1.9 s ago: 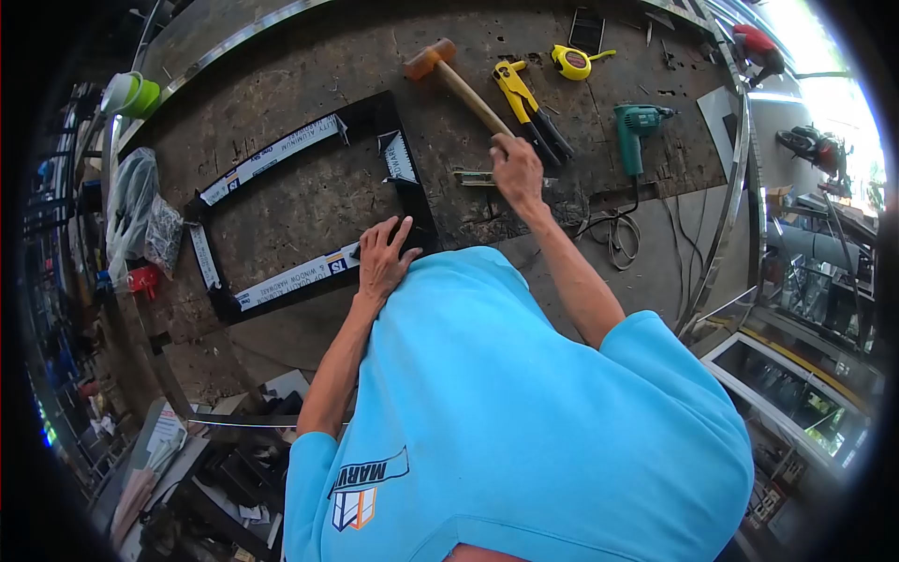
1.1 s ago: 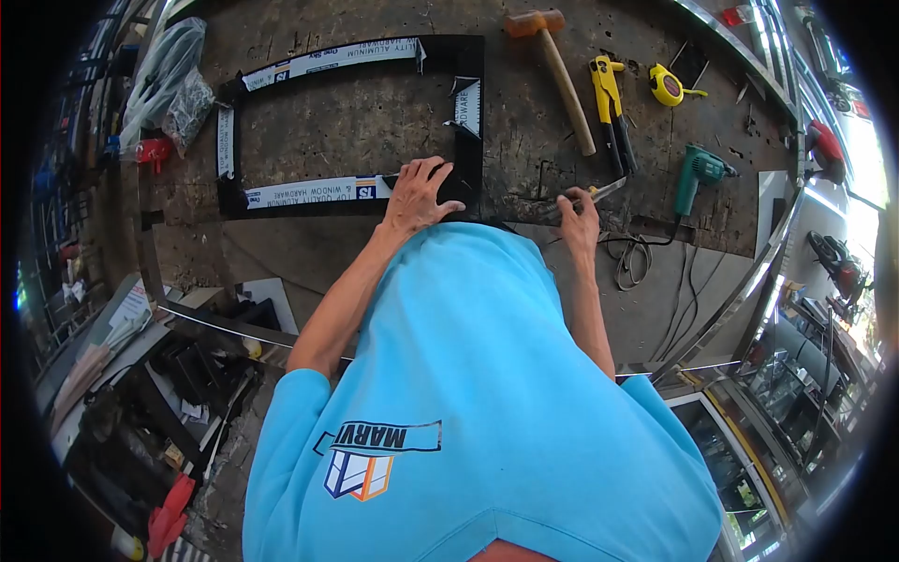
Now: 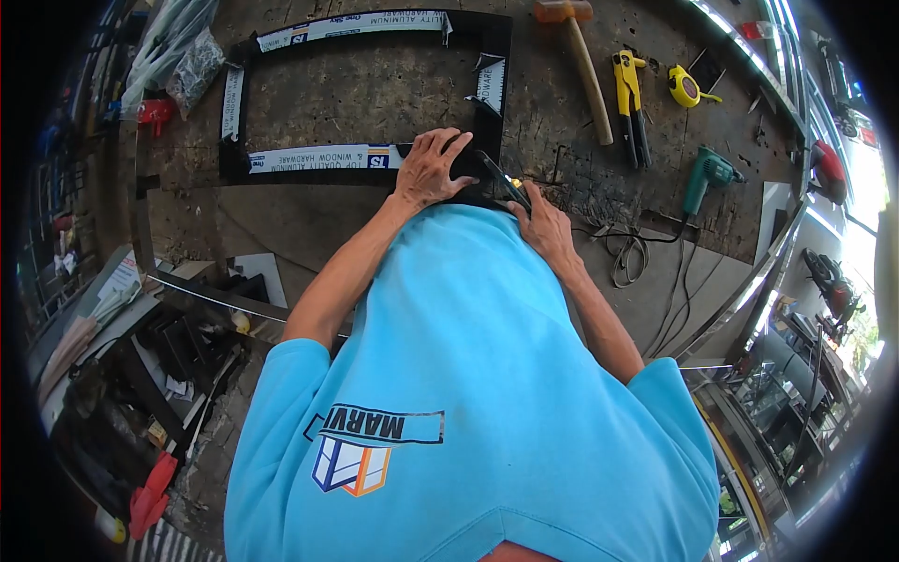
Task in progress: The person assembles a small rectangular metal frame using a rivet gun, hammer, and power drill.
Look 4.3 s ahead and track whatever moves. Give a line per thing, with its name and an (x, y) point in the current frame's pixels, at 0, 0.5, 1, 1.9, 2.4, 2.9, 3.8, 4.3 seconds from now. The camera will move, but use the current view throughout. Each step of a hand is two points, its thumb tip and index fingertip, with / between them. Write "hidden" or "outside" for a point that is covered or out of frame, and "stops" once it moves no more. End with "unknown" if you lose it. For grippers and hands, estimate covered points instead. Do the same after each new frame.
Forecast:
utility knife: (508, 184) (510, 185) (504, 187) (502, 177) (509, 185) (606, 161) (625, 127) (625, 127)
left hand: (470, 180)/(469, 134) (471, 181)/(465, 127) (471, 180)/(461, 139) (469, 178)/(461, 143) (472, 180)/(464, 140) (474, 194)/(469, 135) (471, 190)/(490, 131) (474, 186)/(488, 165)
right hand: (511, 204)/(527, 181) (517, 207)/(527, 180) (515, 208)/(521, 178) (509, 206)/(515, 176) (529, 216)/(522, 186) (552, 140)/(582, 113) (476, 67)/(520, 57) (478, 66)/(522, 60)

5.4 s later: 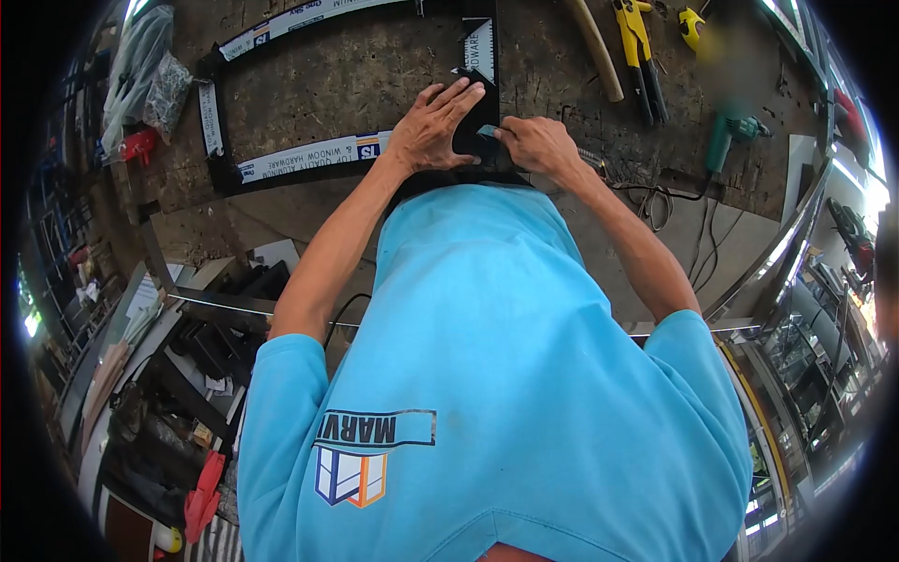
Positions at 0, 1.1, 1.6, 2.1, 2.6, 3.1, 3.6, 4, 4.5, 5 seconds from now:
black rectangular metal frame: (348, 87) (343, 81) (303, 28) outside outside outside (343, 65) stops
orange mallet with wooden handle: (593, 37) (593, 37) outside hidden hidden (636, 39) (622, 51) stops
left hand: (477, 161)/(482, 91) (470, 160)/(482, 97) (433, 48)/outside unknown
right hand: (502, 134)/(509, 134) (557, 81)/(560, 80) (577, 31)/(600, 18) unknown

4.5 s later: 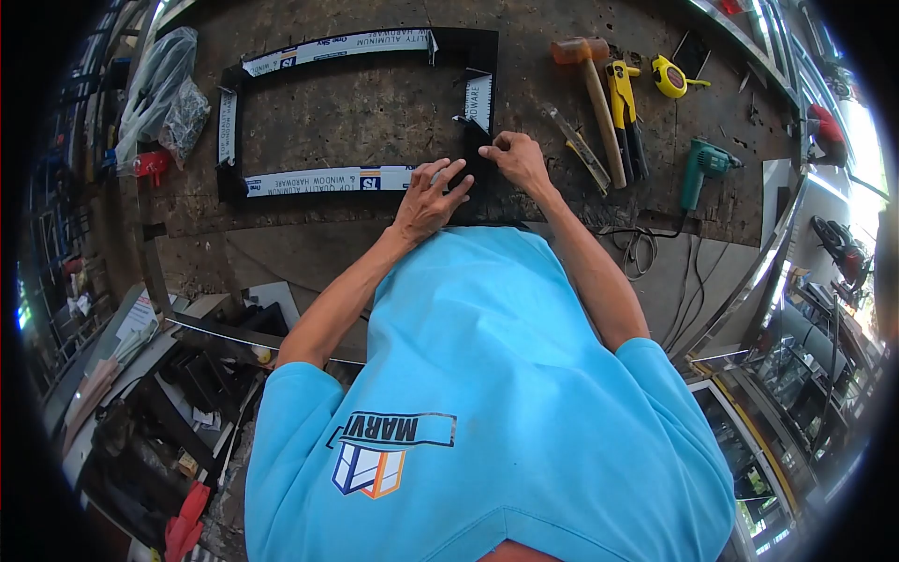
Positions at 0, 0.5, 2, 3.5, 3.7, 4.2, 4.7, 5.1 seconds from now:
black rectangular metal frame: (358, 121) (358, 117) (356, 118) (350, 125) (354, 111) (125, 92) (333, 126) (334, 120)
orange mallet with wooden handle: (600, 105) (600, 105) (572, 94) (529, 107) (557, 43) stops
green power drill: (704, 166) (704, 166) (704, 166) (704, 166) (704, 166) (705, 160) (735, 154) (513, 32)
left hand: (463, 200)/(470, 177) (458, 211)/(460, 126) (392, 63)/(395, 26) (481, 81)/(456, 25) (506, 42)/(495, 18) unknown
right hand: (482, 150)/(494, 152) (492, 94)/(513, 88) (561, 108)/(579, 102) (526, 86)/(526, 83) (617, 41)/(621, 31) (675, 154)/(722, 167) (736, 172)/(732, 163) (547, 68)/(539, 15)

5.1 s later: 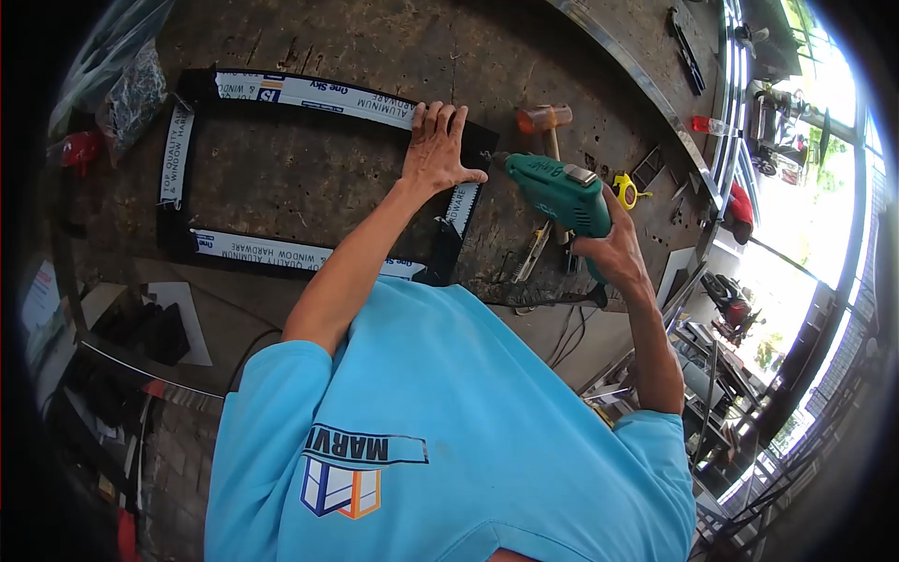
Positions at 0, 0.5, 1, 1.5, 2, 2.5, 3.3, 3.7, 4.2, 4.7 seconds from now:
green power drill: (565, 194) (544, 182) (536, 173) (537, 173) (540, 156) (528, 157) (525, 156) (538, 151) (523, 159) (620, 296)
left hand: (484, 180)/(461, 108) (481, 179)/(467, 108) (476, 181)/(470, 108) (479, 181)/(468, 107) (486, 179)/(464, 104) (480, 181)/(467, 106) (483, 179)/(476, 106) (489, 180)/(467, 103) (484, 178)/(464, 103) (493, 318)/(504, 299)
right hand: (579, 245)/(585, 176) (566, 230)/(560, 160) (566, 216)/(547, 146) (564, 213)/(545, 147) (568, 208)/(555, 135) (561, 198)/(540, 129) (550, 200)/(534, 132) (565, 201)/(550, 131) (554, 201)/(532, 133) (598, 309)/(638, 283)

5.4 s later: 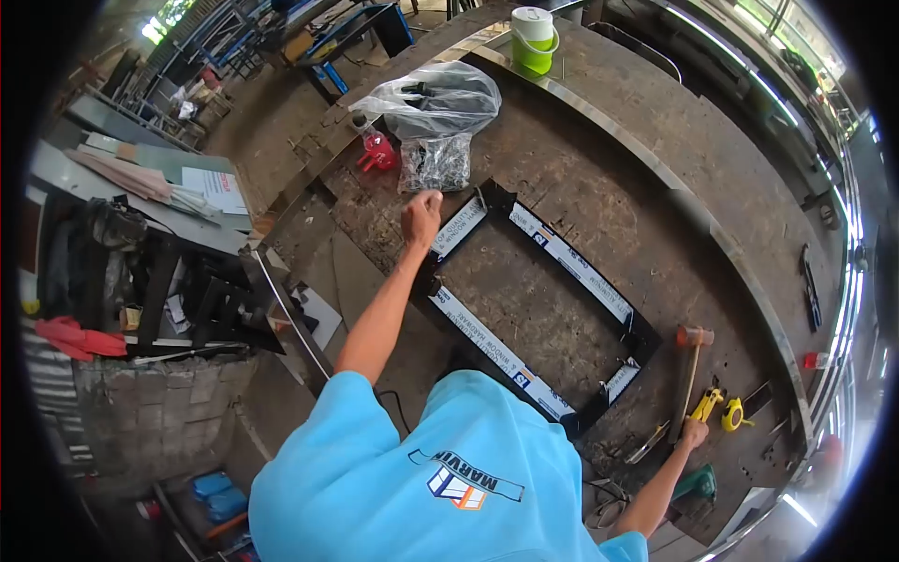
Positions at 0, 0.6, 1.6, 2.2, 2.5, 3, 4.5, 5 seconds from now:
yellow rivet gun with black grips: (701, 413) (643, 353) (608, 353) (586, 351) (574, 305) (642, 384) (634, 371) (653, 532)
left hand: (438, 195)/(435, 192) (435, 162)/(436, 155) (610, 244)/(607, 249) (594, 281)/(591, 286) (566, 243)/(577, 260) (624, 419)/(615, 416) (604, 422)/(610, 395) (543, 426)/(584, 403)
right hand: (690, 417)/(694, 423) (622, 390)/(626, 367) (573, 345)/(593, 328) (558, 374)/(596, 326) (552, 326)/(578, 299) (660, 367)/(668, 365) (624, 367)/(634, 369) (639, 535)/(657, 513)

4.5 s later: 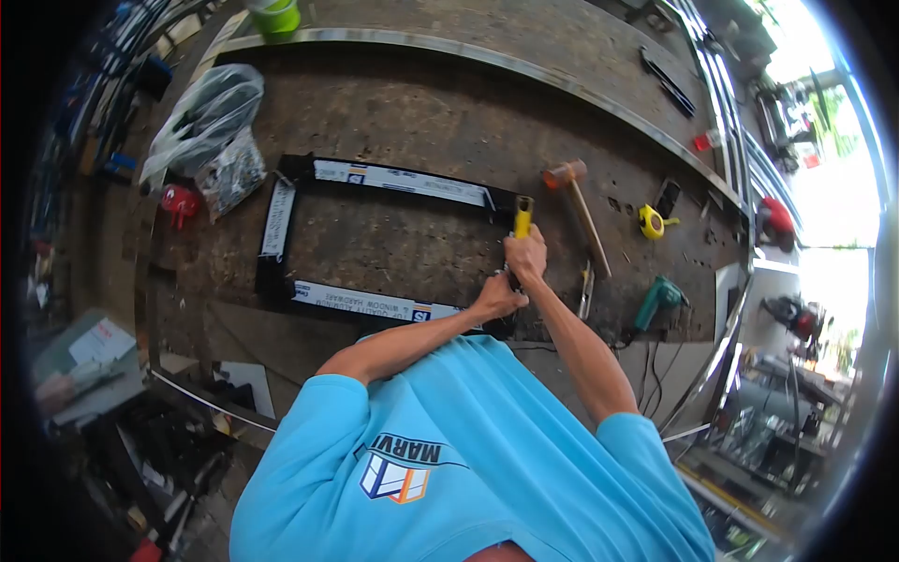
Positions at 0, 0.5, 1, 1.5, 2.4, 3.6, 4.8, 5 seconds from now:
black rectangular metal frame: (386, 243) (399, 247) (404, 243) (414, 105) (409, 90) (406, 218) stops
orange mallet with wooden handle: (583, 211) (583, 211) (582, 216) (580, 196) (601, 140) (587, 225) stops
yellow rivet gun with black grips: (521, 239) (649, 367) (625, 297) stops
left hand: (526, 301)/(515, 274) (473, 340)/(494, 296) (473, 331)/(492, 298) (582, 133)/(582, 94) (580, 88)/(542, 74) (498, 301)/(506, 277) (485, 304)/(491, 270) (484, 307)/(489, 273)
right hand: (509, 241)/(521, 237) (639, 377)/(641, 348) (608, 284)/(622, 270) (588, 218)/(598, 208) (633, 143)/(614, 157) (575, 309)/(579, 300) (513, 266)/(526, 273) (514, 266)/(527, 278)

